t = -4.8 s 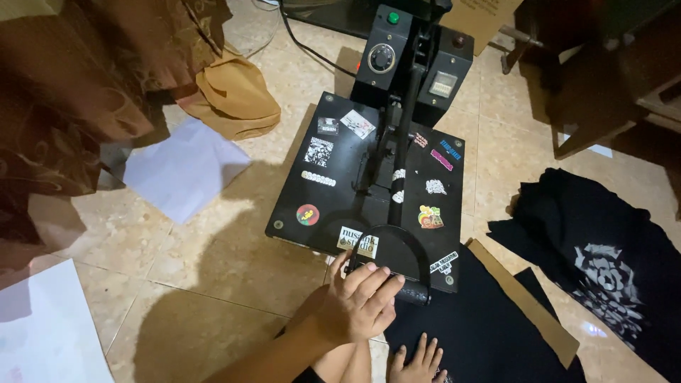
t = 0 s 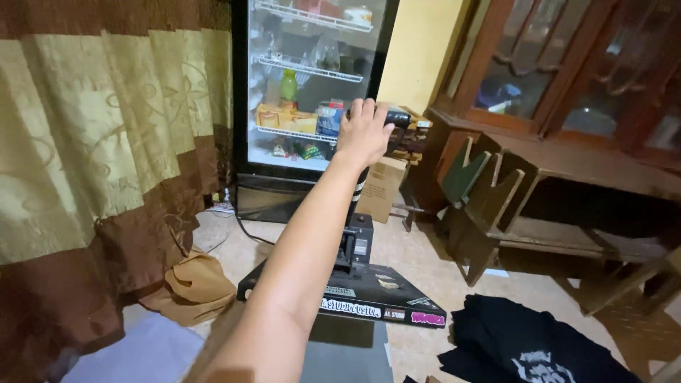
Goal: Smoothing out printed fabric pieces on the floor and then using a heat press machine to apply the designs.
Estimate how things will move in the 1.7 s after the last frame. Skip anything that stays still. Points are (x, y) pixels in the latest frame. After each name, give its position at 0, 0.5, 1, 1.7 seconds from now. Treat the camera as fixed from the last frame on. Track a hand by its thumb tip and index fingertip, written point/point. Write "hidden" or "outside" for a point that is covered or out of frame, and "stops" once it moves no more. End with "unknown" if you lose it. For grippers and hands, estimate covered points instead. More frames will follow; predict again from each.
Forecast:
sticker-covered black heat press lid with handle: (346, 289) (325, 286) stops
left hand: (394, 126)/(384, 107) (453, 332)/(452, 314) outside outside

